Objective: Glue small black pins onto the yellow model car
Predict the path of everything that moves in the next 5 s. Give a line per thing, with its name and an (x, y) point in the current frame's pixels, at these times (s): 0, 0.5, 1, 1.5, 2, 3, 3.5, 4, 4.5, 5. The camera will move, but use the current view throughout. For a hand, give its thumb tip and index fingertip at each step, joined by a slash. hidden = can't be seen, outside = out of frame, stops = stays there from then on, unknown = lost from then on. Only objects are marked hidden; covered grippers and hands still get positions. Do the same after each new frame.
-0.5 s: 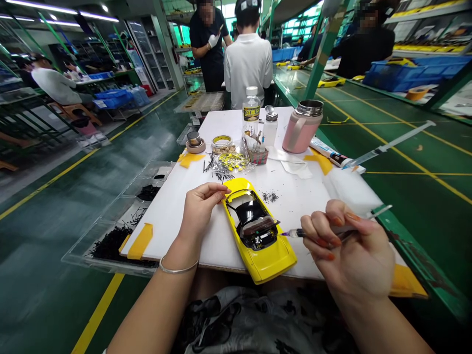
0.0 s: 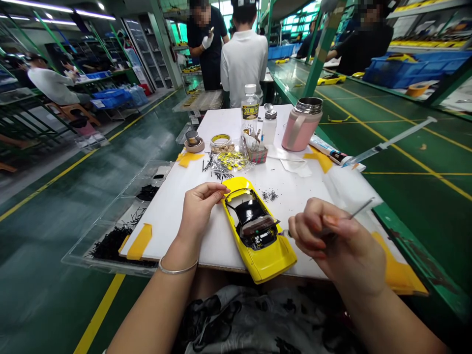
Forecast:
glue syringe with purple tip: (313, 232) (335, 198) (315, 202) (313, 204) (335, 200) (370, 180) (388, 170) stops
metal tweezers: (341, 222) (373, 187) (342, 194) (337, 195) (368, 195) outside outside (313, 332) (283, 331) (304, 309)
thin black pin: hidden hidden (221, 181) (222, 182) (219, 182) (208, 177) (202, 216) (267, 306) (258, 313) hidden
left hand: (228, 191)/(227, 188) (229, 191)/(226, 188) (226, 191)/(222, 188) (226, 192)/(220, 189) (225, 191)/(218, 188) (215, 182)/(205, 176) (217, 219)/(211, 219) unknown
right hand: (325, 216)/(320, 237) (364, 178)/(351, 196) (339, 185)/(330, 201) (332, 186)/(325, 201) (374, 179)/(366, 198) unknown

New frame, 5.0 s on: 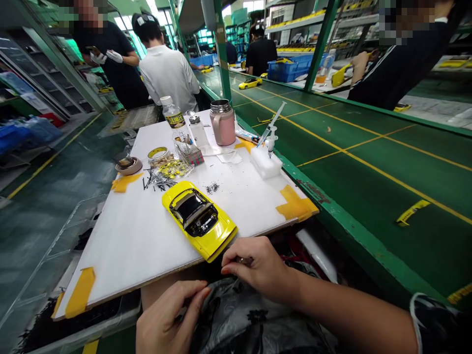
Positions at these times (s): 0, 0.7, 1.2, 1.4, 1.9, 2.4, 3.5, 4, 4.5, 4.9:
metal tweezers: (243, 261) (235, 208) (235, 209) (234, 209) hidden hidden (263, 184) (231, 170) (236, 166) (231, 169)
left hand: (206, 292)/(207, 288) (173, 242)/(166, 232) (180, 233)/(170, 222) (181, 232)/(169, 221) (195, 229)/(173, 210) unknown
right hand: (219, 271)/(222, 272) (217, 215)/(217, 221) (217, 216)/(217, 223) (218, 216)/(216, 222) (218, 213)/(214, 220) (225, 206)/(218, 210) (246, 181)/(246, 193) (217, 178)/(222, 180) (222, 174)/(228, 174) (218, 177)/(222, 178)

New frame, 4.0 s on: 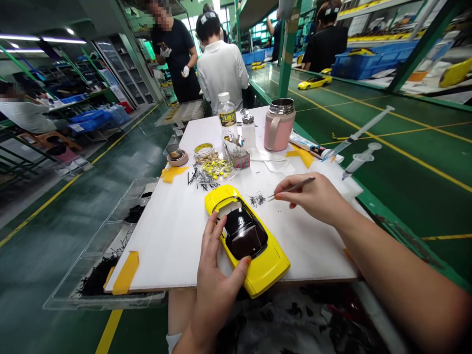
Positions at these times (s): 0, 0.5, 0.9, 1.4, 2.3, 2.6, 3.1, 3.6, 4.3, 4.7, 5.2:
yellow model car: (246, 237) (243, 233) (235, 234) stops
metal tweezers: (293, 188) (297, 183) (290, 186) (283, 193) (281, 193) (281, 193) (281, 193) (282, 192) (281, 194) stops
left hand: (244, 253)/(225, 219) (269, 277)/(274, 259) (248, 291)/(236, 260) (210, 266)/(213, 255) (208, 264)/(214, 262) stops
right hand: (274, 195)/(277, 197) (277, 189)/(282, 189) (272, 192)/(274, 193) (263, 201)/(262, 202) (262, 198)/(262, 199) (260, 197)/(263, 198) (261, 197)/(262, 198) (262, 197)/(263, 198) (262, 198)/(262, 199) stops

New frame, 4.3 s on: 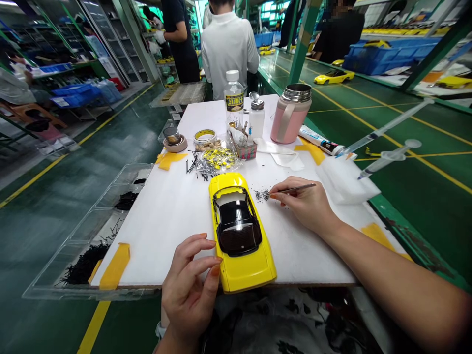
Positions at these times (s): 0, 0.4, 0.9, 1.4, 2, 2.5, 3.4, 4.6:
metal tweezers: (293, 190) (294, 192) (291, 193) (291, 195) (290, 195) (289, 200) (288, 202) (289, 235)
left hand: (210, 264)/(218, 264) (210, 264)/(219, 264) (212, 265)/(219, 263) (212, 265)/(220, 264) (212, 264)/(221, 265) (213, 266)/(221, 265) (216, 266)/(224, 265) (205, 240)/(198, 220)
right hand: (271, 193)/(270, 194) (272, 194)/(271, 195) (271, 195)/(269, 197) (272, 195)/(270, 199) (273, 195)/(269, 200) (271, 197)/(267, 203) (272, 198)/(267, 205) (280, 221)/(265, 221)

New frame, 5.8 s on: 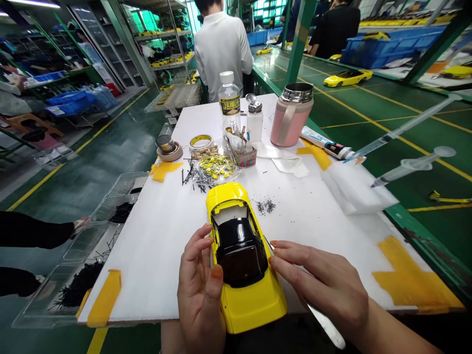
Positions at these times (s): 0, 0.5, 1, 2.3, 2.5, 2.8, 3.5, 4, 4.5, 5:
metal tweezers: (306, 300) (320, 288) (282, 266) (284, 266) (284, 266) (285, 265) (287, 266) (288, 264) (287, 252) (287, 257)
left hand: (214, 262)/(210, 243) (218, 262)/(215, 247) (221, 259)/(218, 248) (220, 260)/(221, 253) stops
right hand: (292, 273)/(271, 262) (296, 261)/(280, 257) (289, 253)/(266, 236) (289, 254)/(265, 238) (290, 254)/(266, 238) (292, 253)/(266, 238) (293, 252)/(266, 239) (294, 253)/(265, 238) (291, 245)/(264, 231) (294, 251)/(264, 236)

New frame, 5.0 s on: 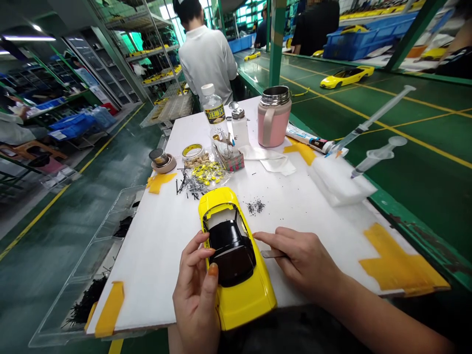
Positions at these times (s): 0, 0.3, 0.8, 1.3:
metal tweezers: (275, 254) (275, 253) (265, 226) (260, 227)
right hand: (281, 247)/(253, 236) (281, 245)/(254, 233) (259, 229)/(262, 240) (254, 230)/(262, 241)

